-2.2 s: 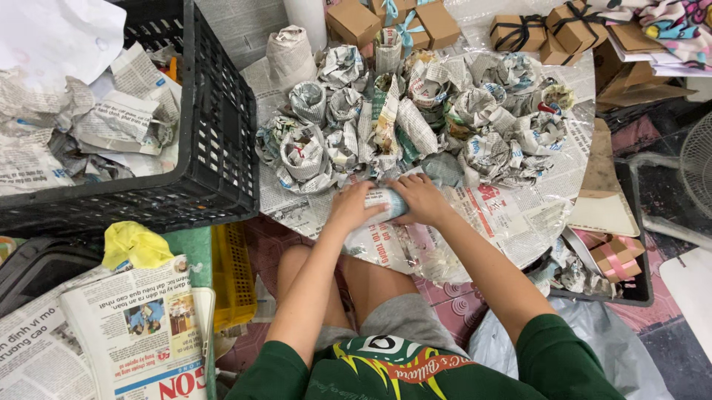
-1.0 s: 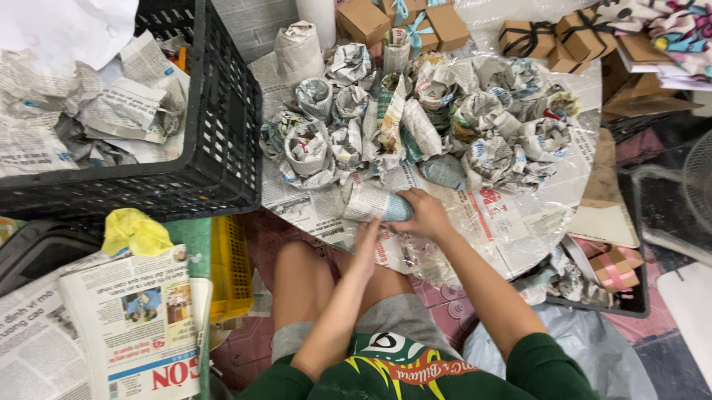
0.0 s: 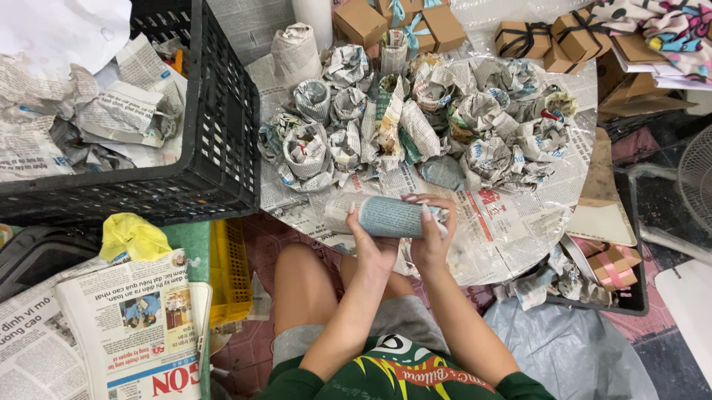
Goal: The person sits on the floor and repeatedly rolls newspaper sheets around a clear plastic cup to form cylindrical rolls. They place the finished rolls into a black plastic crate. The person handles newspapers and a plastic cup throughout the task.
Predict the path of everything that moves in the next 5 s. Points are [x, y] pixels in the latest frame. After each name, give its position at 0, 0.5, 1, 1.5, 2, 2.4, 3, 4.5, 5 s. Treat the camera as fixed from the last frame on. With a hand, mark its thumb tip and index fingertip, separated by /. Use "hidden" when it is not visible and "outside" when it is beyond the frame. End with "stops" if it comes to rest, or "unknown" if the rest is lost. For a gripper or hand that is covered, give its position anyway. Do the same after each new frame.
blue and white newspaper roll: [389, 217] [403, 218] [410, 218] [412, 217] [417, 215] [422, 214] [417, 216] [401, 214] [334, 131]
left hand: [350, 211]/[373, 204] [360, 207]/[392, 204] [360, 202]/[376, 197] [359, 195]/[367, 184] [359, 192]/[372, 186] [380, 204]/[383, 186] [374, 199]/[376, 208] [350, 207]/[355, 198] [276, 140]/[268, 117]
right hand: [427, 211]/[426, 202] [418, 217]/[429, 210] [449, 222]/[458, 217] [450, 222]/[460, 216] [456, 220]/[465, 215] [469, 216]/[465, 211] [462, 217]/[452, 212] [450, 209]/[442, 203] [398, 101]/[381, 103]

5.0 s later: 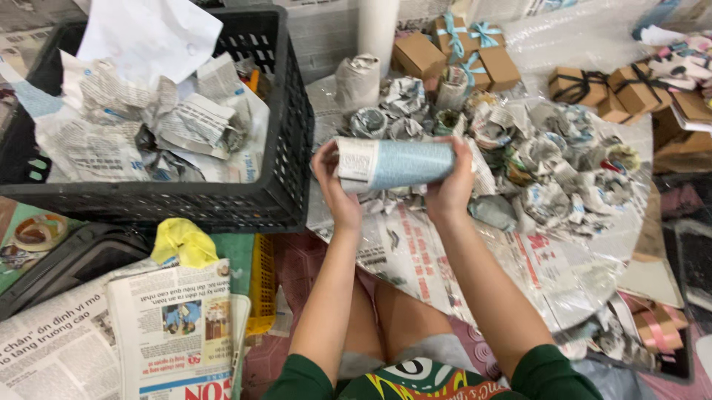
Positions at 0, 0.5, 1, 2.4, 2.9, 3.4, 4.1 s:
blue and white newspaper roll: [394, 163] [348, 101] [328, 108] [326, 112] [329, 113] [328, 110] [331, 103]
left hand: [337, 166]/[331, 143] [301, 114]/[305, 99] [323, 133]/[324, 127] [332, 142]/[316, 142] [333, 144]/[325, 139] [336, 138]/[320, 132] [362, 210]/[328, 189]
right hand: [463, 141]/[444, 141] [371, 73]/[376, 73] [319, 92]/[328, 81] [315, 86]/[321, 73] [315, 103]/[312, 91] [312, 91]/[312, 72] [428, 148]/[424, 138]

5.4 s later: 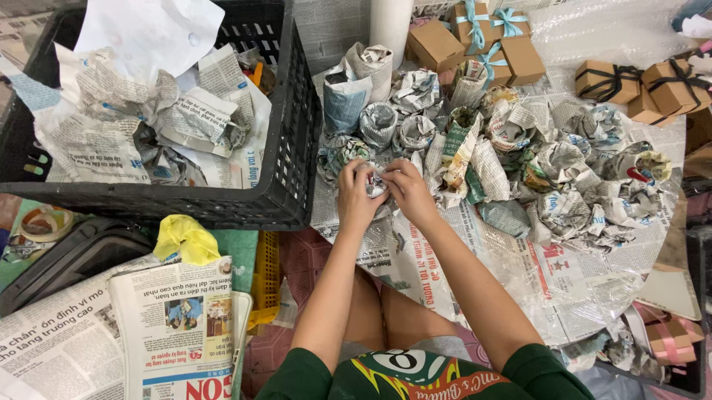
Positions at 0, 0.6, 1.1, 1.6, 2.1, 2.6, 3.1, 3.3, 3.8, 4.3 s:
left hand: [385, 192]/[369, 165] [385, 192]/[367, 171] [378, 183]/[357, 151] [358, 155]/[359, 157] [358, 154]/[360, 155] [352, 160]/[352, 161] [354, 167]/[354, 166] [372, 179]/[364, 165] [357, 170]/[358, 174] [373, 196]/[354, 177]
right hand: [385, 183]/[383, 175] [385, 174]/[387, 167] [385, 174]/[390, 166] [386, 171]/[387, 165] [379, 170]/[385, 168] [379, 168]/[386, 167] [383, 178]/[387, 175] [390, 179]/[390, 169] [389, 180]/[388, 176] [449, 226]/[445, 209]

